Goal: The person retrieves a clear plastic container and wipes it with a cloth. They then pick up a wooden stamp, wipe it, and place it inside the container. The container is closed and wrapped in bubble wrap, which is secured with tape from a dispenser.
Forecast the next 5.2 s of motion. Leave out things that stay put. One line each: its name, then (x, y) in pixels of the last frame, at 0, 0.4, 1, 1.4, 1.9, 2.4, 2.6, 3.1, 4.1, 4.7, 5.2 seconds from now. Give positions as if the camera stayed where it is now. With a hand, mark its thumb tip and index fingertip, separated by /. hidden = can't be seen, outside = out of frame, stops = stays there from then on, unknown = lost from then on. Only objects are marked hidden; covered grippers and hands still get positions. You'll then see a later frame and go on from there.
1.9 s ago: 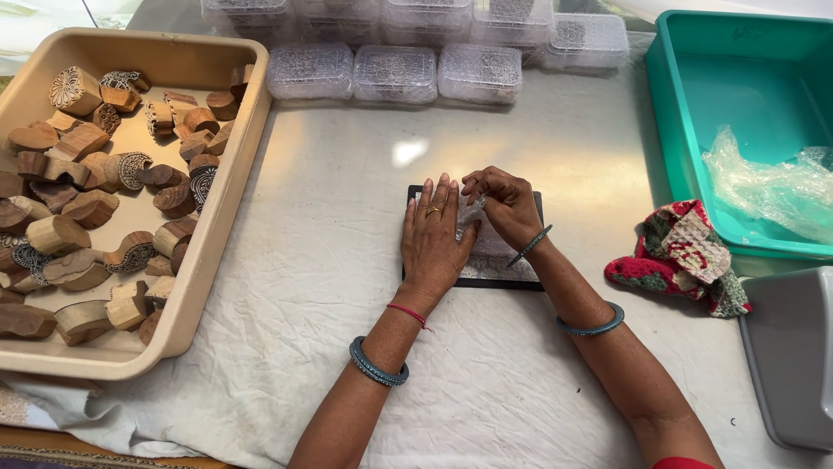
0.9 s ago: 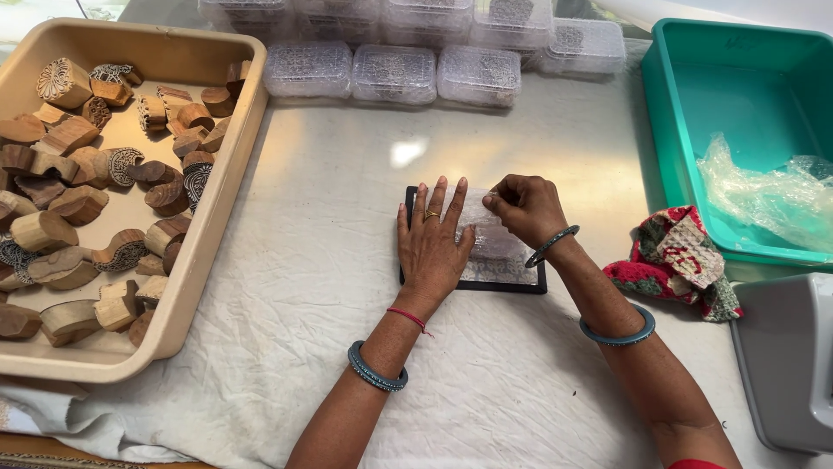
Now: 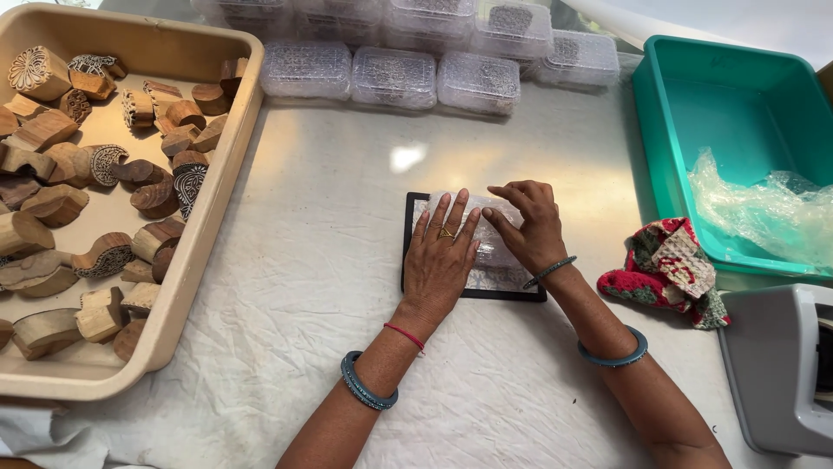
left hand: (478, 245)/(478, 210) (478, 247)/(481, 210) (443, 218)/(446, 197) (448, 199)/(448, 187) (426, 200)/(438, 185) (431, 194)/(429, 189) (436, 202)/(440, 196) (434, 198)/(434, 200) (435, 202)/(432, 203) (470, 241)/(469, 213) (471, 242)/(466, 213)
right hand: (486, 210)/(493, 196) (487, 208)/(496, 209) (478, 252)/(481, 211) stops

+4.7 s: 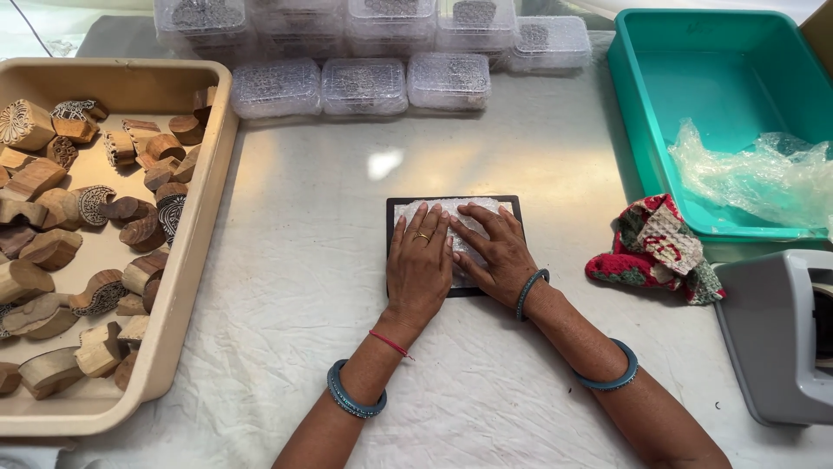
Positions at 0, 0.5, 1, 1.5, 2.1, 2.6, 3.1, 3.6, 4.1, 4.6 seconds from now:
bubble-wrapped clear plastic container: (453, 233) (454, 234) (455, 233) (458, 238) (470, 232) (461, 233) (460, 232) (460, 232) (460, 232) (470, 233)
strip of clear tape: hidden hidden hidden hidden hidden outside outside outside outside (691, 316)
left hand: (448, 240)/(444, 212) (451, 241)/(444, 212) (455, 243)/(455, 221) (462, 247)/(458, 228) (460, 230)/(464, 215) (465, 238)/(459, 221) (464, 238)/(458, 220) (465, 237)/(459, 218) (463, 239)/(457, 217) (476, 237)/(474, 219)
right hand: (455, 256)/(450, 220) (462, 238)/(461, 216) (467, 241)/(464, 214) (476, 263)/(470, 225) (509, 281)/(516, 235) outside outside outside outside (812, 401)/(798, 402)

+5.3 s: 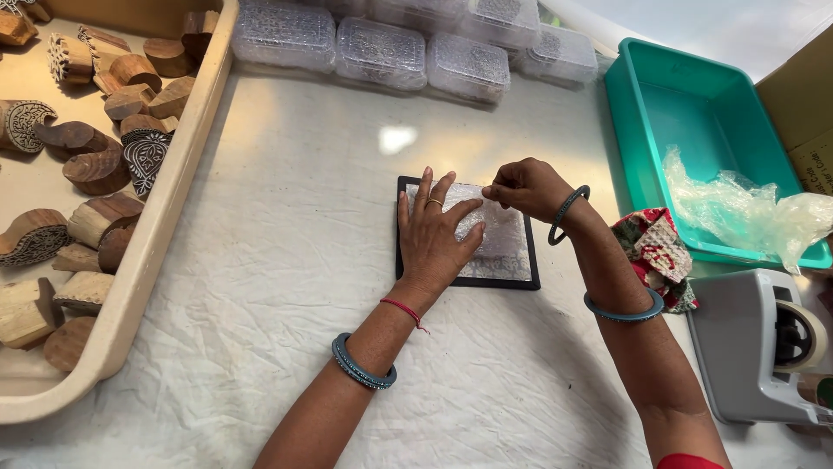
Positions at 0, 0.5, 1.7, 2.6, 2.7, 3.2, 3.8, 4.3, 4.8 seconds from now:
strip of clear tape: hidden hidden hidden (805, 372) (818, 379) (831, 410) (795, 432) (577, 271) (480, 213)
left hand: (483, 228)/(481, 209) (481, 228)/(476, 205) (478, 225)/(460, 177) (469, 227)/(440, 186) (470, 227)/(442, 186) (472, 226)/(442, 185) (478, 226)/(448, 182) stops
right hand: (485, 192)/(498, 198) (484, 201)/(500, 200) outside (824, 383)/(815, 380) outside/(826, 385) (832, 422)/(824, 421) (807, 429)/(806, 440) (590, 276)/(581, 271) (486, 211)/(491, 213)

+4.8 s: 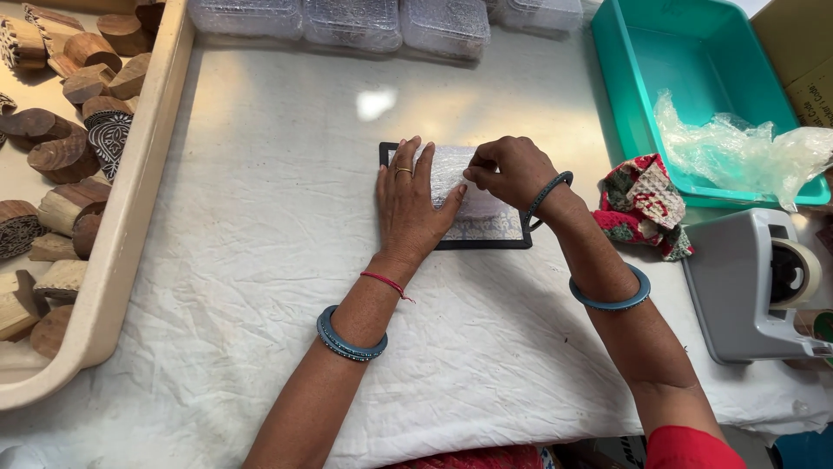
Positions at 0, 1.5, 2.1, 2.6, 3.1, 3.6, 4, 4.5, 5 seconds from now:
bubble-wrapped clear plastic container: (457, 184) (449, 183) (452, 192) (461, 188) (458, 191) (458, 203) (471, 202) (472, 196) (468, 211)
left hand: (463, 189)/(430, 146) (418, 161)/(396, 146) (391, 160)/(392, 157) (427, 172)/(410, 136) (429, 171)/(419, 145) (435, 191)/(440, 160) (433, 172)/(419, 140) (440, 180)/(407, 137) (446, 190)/(422, 158)
right hand: (469, 173)/(475, 175) (504, 184)/(505, 172) (520, 205)/(505, 175) (495, 198)/(507, 158) (464, 189)/(479, 148) (460, 205)/(471, 165) (513, 191)/(526, 160) (510, 202)/(516, 187) (512, 204)/(501, 200)

